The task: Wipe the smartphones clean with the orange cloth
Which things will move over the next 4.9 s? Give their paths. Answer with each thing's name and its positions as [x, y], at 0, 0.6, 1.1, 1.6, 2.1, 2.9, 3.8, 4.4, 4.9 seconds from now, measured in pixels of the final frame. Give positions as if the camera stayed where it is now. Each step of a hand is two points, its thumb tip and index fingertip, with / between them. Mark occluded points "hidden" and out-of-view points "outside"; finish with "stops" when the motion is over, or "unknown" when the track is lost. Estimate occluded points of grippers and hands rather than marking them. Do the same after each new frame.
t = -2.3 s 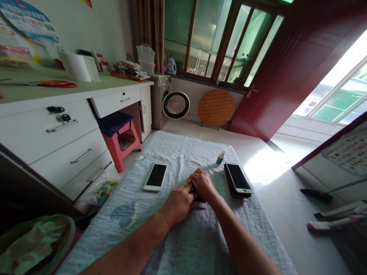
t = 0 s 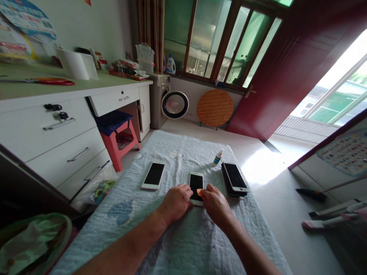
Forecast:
small orange cloth: [200, 192] [198, 179] [194, 196] [198, 189] [193, 182] hidden [194, 189] [201, 190] [216, 189]
left hand: [191, 202]/[193, 199] [192, 202]/[191, 201] [196, 201]/[192, 199] [192, 202]/[193, 198] [193, 202]/[193, 197] [195, 202]/[195, 182] [191, 203]/[194, 191] stops
right hand: [202, 195]/[199, 199] [201, 180]/[198, 184] [196, 197]/[194, 205] [201, 188]/[199, 194] [196, 182]/[193, 186] [194, 192]/[188, 197] [199, 189]/[195, 192] [200, 188]/[203, 192] [215, 186]/[215, 190]

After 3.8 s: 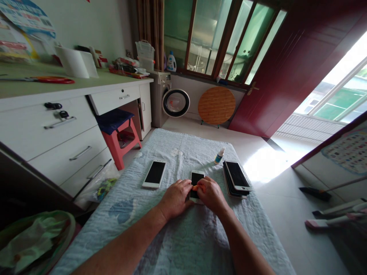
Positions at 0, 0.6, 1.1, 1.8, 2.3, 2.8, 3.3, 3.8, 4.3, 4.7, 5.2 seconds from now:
rose-gold smartphone with white front: [197, 186] [198, 186] [198, 186] [198, 187] [198, 187] [198, 187] [198, 186] [198, 187] [197, 186] [197, 185] [188, 177]
small orange cloth: [196, 188] [202, 189] [217, 188] [229, 193] [241, 180] [220, 178] [210, 181] [216, 183] [223, 186] stops
left hand: [192, 202]/[195, 190] [194, 202]/[195, 189] [193, 202]/[195, 188] [192, 203]/[194, 188] [192, 202]/[194, 188] [193, 202]/[194, 188] [192, 202]/[195, 188] [196, 203]/[195, 188] [196, 203]/[196, 188] [203, 202]/[197, 185] [184, 189]/[188, 167]
right hand: [200, 188]/[197, 191] [202, 186]/[204, 190] [217, 185]/[217, 188] [228, 190]/[228, 193] [241, 179]/[239, 179] [219, 177]/[219, 179] [212, 181]/[211, 185] [207, 184]/[205, 185] [205, 189]/[201, 183] [207, 187]/[203, 180] [206, 187]/[200, 179]

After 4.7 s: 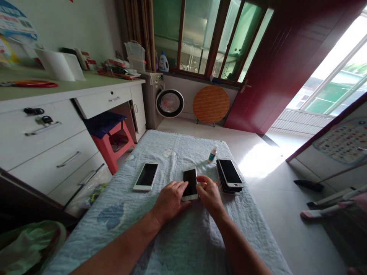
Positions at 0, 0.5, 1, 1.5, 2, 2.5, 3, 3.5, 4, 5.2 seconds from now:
rose-gold smartphone with white front: [190, 184] [180, 178] [179, 180] [185, 185] stops
small orange cloth: [216, 184] [216, 184] [203, 182] [191, 182] [185, 195] [188, 177] [191, 173] [196, 198] [185, 181] [191, 171]
left hand: [195, 201]/[190, 184] [177, 189]/[179, 167] [177, 189]/[176, 170] [189, 197]/[181, 184] [186, 198]/[183, 185] [188, 201]/[186, 184] [189, 201]/[185, 184] [192, 200]/[185, 187] [190, 198]/[186, 184] [189, 202]/[185, 185]
right hand: [199, 186]/[196, 180] [198, 186]/[192, 179] [204, 186]/[201, 183] [192, 184]/[190, 184] [187, 196]/[185, 201] [190, 178]/[187, 183] [193, 172]/[191, 177] [195, 193]/[196, 199] [187, 181]/[184, 182] [193, 172]/[191, 172]

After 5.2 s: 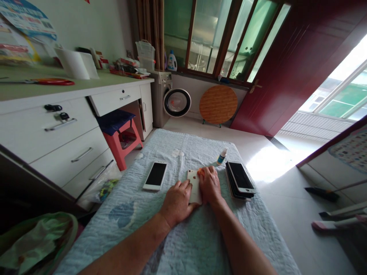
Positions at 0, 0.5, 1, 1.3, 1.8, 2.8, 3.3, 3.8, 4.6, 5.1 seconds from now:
small orange cloth: [201, 173] [198, 174] [197, 173] [195, 173] [188, 170] [192, 170] [187, 171] [189, 171] [193, 171] hidden
right hand: [202, 174]/[200, 173] [199, 175]/[198, 176] [198, 175]/[195, 173] [197, 173]/[194, 174] [188, 172]/[186, 172] [194, 169]/[192, 171] [187, 170]/[186, 171] [188, 169]/[189, 170] [193, 168]/[194, 170] [190, 169]/[190, 171]

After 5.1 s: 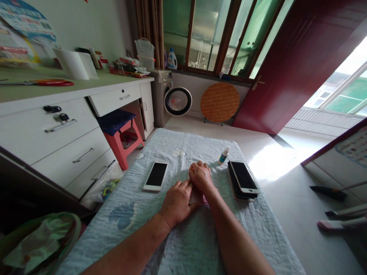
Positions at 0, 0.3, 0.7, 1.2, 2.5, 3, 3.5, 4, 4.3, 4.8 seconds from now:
small orange cloth: hidden hidden hidden hidden [193, 170] hidden hidden hidden [198, 180] [199, 192]
right hand: [191, 169]/[191, 171] [190, 170]/[190, 171] [190, 169]/[191, 170] [190, 170]/[191, 170] [192, 170]/[193, 170] [191, 169]/[190, 171] [200, 168]/[199, 171] [201, 170]/[199, 171] [200, 180]/[199, 182] [201, 187]/[198, 195]

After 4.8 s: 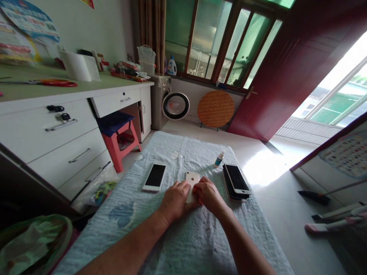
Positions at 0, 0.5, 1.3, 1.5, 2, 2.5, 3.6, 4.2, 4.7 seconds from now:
small orange cloth: [196, 192] [190, 175] [195, 201] [193, 188] [193, 179] hidden [200, 201] [200, 190] [202, 196]
left hand: [199, 202]/[192, 192] [197, 204]/[193, 186] [197, 204]/[191, 179] [198, 203]/[192, 181] [197, 204]/[191, 180] [198, 203]/[192, 181] [200, 204]/[192, 186] [194, 200]/[190, 182] [195, 203]/[191, 183]
right hand: [197, 189]/[194, 196] [193, 172]/[190, 175] [192, 195]/[188, 199] [193, 183]/[190, 189] [195, 178]/[192, 182] [193, 195]/[187, 197] [197, 197]/[196, 198] [201, 186]/[199, 188] [201, 190]/[200, 192]

